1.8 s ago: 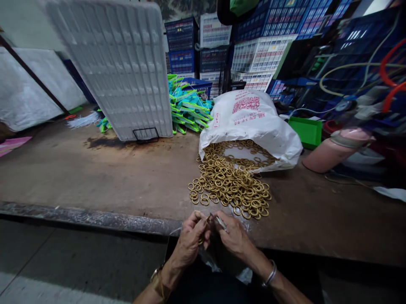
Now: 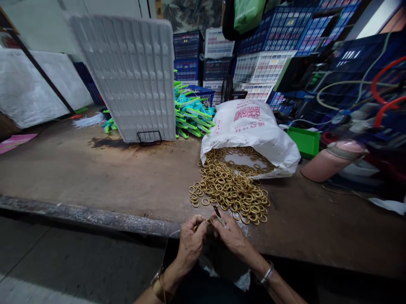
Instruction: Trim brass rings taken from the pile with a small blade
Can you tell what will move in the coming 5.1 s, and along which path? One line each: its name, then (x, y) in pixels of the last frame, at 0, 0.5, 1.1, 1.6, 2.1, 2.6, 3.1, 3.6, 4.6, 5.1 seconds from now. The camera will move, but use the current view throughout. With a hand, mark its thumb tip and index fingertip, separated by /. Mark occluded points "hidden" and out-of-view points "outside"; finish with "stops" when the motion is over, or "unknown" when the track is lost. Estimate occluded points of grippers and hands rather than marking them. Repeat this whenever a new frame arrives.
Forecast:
small blade with white handle: (219, 215) (221, 216) (214, 226) (214, 213) (203, 202) (217, 209) (220, 211) (220, 212) (215, 210) (193, 200)
small bunch of brass rings: hidden hidden hidden hidden (192, 241) (189, 225) (196, 233) (203, 241) (214, 252) hidden
brass ring: (206, 202) (206, 202) (206, 202) (206, 202) (206, 208) (207, 214) (209, 223) (210, 223) hidden hidden
left hand: (210, 221)/(209, 228) (209, 224)/(209, 230) (207, 221)/(206, 227) (205, 226)/(204, 232) (197, 223)/(199, 224) (200, 217)/(200, 220) (210, 224)/(212, 228) (208, 223)/(209, 231) (221, 255)/(220, 259) (223, 243)/(227, 241)
right hand: (211, 218)/(212, 225) (214, 219)/(214, 225) (219, 234)/(213, 232) (222, 220)/(216, 218) (209, 205)/(208, 202) (210, 213)/(213, 215) (211, 216)/(213, 224) (213, 215)/(214, 224) (223, 217)/(218, 214) (200, 204)/(195, 200)

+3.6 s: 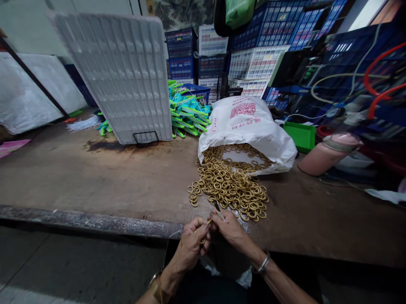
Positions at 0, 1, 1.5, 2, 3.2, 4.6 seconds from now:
small blade with white handle: (219, 211) (214, 208) (192, 200) (199, 198) (230, 219) (196, 202)
small bunch of brass rings: (203, 241) (214, 251) hidden hidden hidden hidden
brass ring: (194, 203) (194, 203) (194, 204) (193, 204) (221, 228) hidden
left hand: (207, 223)/(208, 230) (221, 254)/(220, 258) (224, 241)/(227, 239) (233, 267)/(235, 266) (222, 229)/(222, 236) (198, 223)/(199, 229)
right hand: (212, 214)/(213, 223) (222, 215)/(217, 213) (199, 203)/(194, 200) (202, 202)/(198, 203) (222, 223)/(222, 229) (205, 207)/(198, 199)

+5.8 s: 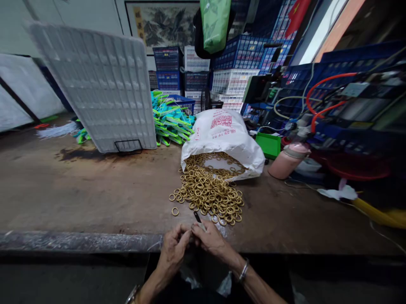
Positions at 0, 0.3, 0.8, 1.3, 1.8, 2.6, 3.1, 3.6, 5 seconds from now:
small blade with white handle: (199, 221) (201, 220) (197, 231) (193, 232) (194, 230) (182, 233) (181, 236) (174, 212) (193, 217)
brass ring: (191, 230) (192, 232) (188, 229) (185, 229) (186, 229) (172, 231) (169, 235) hidden hidden
brass ring: (175, 211) (175, 211) (175, 211) (175, 211) (175, 211) (175, 211) (175, 211) hidden (184, 227)
left hand: (193, 231)/(192, 240) (191, 231)/(191, 241) (187, 228)/(186, 235) (187, 229)/(185, 235) (187, 233)/(185, 242) (174, 235)/(174, 241) (173, 238)/(172, 244) (161, 235)/(165, 243) (185, 231)/(187, 232)
right hand: (191, 225)/(193, 233) (192, 227)/(195, 233) (199, 237)/(196, 240) (202, 242)/(193, 238) (199, 240)/(193, 240) (192, 239)/(183, 236) (192, 243)/(182, 237) (179, 216)/(176, 211) (186, 220)/(187, 226)

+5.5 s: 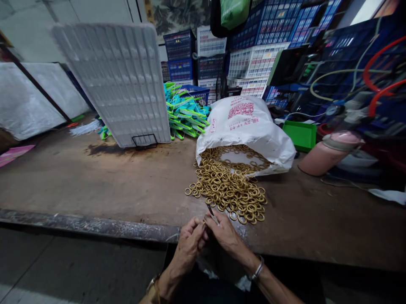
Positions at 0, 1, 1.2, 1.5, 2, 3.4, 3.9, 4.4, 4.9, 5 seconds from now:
small blade with white handle: (213, 215) (202, 219) (195, 206) (184, 192) (183, 192) (219, 219) (218, 232) (219, 223) stops
handful of brass rings: hidden hidden (182, 236) (171, 236) (176, 224) (188, 263) hidden hidden hidden hidden
brass ring: (204, 222) (195, 228) (187, 223) hidden hidden hidden hidden hidden hidden hidden
brass ring: hidden hidden hidden hidden hidden (209, 222) (207, 235) (210, 232) stops
left hand: (203, 221)/(204, 234) (196, 227)/(195, 240) (185, 222)/(188, 235) (173, 218)/(176, 224) (178, 222)/(175, 221) (193, 233)/(204, 240) (203, 231)/(206, 235) (211, 233)/(213, 241) (210, 231)/(210, 241) (210, 233)/(210, 240)
right hand: (206, 217)/(207, 224) (212, 226)/(206, 222) (205, 213)/(199, 209) (191, 196)/(189, 191) (189, 196)/(188, 194) (216, 219)/(210, 218) (212, 233)/(208, 228) (211, 227)/(212, 234) stops

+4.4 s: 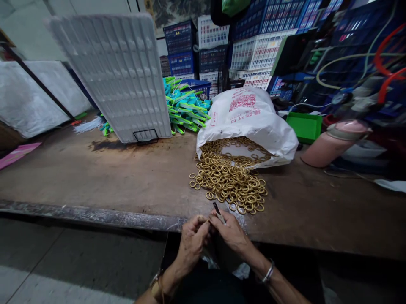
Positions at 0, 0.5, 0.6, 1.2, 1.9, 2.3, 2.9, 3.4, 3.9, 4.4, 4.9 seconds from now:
small blade with white handle: (218, 213) (219, 212) (220, 212) (211, 223) (205, 200) (207, 200) (217, 207) (215, 208) (208, 220) (212, 202) (206, 208)
handful of brass rings: hidden hidden hidden hidden (195, 240) (191, 236) hidden hidden hidden (194, 237) (189, 234)
brass ring: (209, 220) (210, 221) (210, 221) (204, 220) (201, 226) hidden hidden hidden hidden hidden hidden
brass ring: (210, 195) (210, 195) (210, 195) (210, 195) hidden hidden (206, 217) (206, 219) (200, 218) (202, 221) hidden
left hand: (210, 222)/(212, 229) (208, 220)/(209, 229) (209, 221)/(209, 228) (208, 219)/(206, 226) (198, 220)/(203, 229) (193, 216)/(197, 223) (207, 216)/(205, 222) (204, 219)/(205, 228) (201, 217)/(200, 225) (197, 220)/(200, 229) (190, 216)/(194, 220)
right hand: (210, 216)/(211, 223) (212, 216)/(210, 222) (212, 215)/(210, 222) (221, 232)/(211, 227) (214, 203)/(209, 198) (217, 204)/(211, 201) (208, 212)/(211, 220) (206, 212)/(207, 220) (216, 230)/(207, 226) (220, 207)/(215, 203) (217, 213)/(211, 205)

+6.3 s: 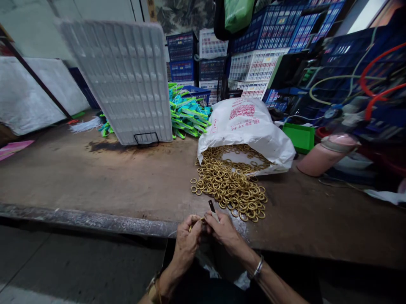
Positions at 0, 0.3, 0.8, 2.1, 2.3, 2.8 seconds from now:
small blade with white handle: (213, 211) (213, 215) (207, 221) (190, 192) (205, 199) (216, 208)
brass ring: (199, 192) (199, 192) (199, 192) (195, 200) (195, 201) (207, 220)
left hand: (204, 220)/(206, 227) (202, 219)/(202, 228) (202, 216)/(201, 225) (185, 219)/(185, 221) (184, 214)/(183, 216) (206, 227)/(210, 219)
right hand: (205, 215)/(208, 225) (205, 216)/(206, 221) (215, 232)/(207, 229) (197, 198)/(194, 194) (198, 201)/(201, 208) (206, 216)/(209, 224)

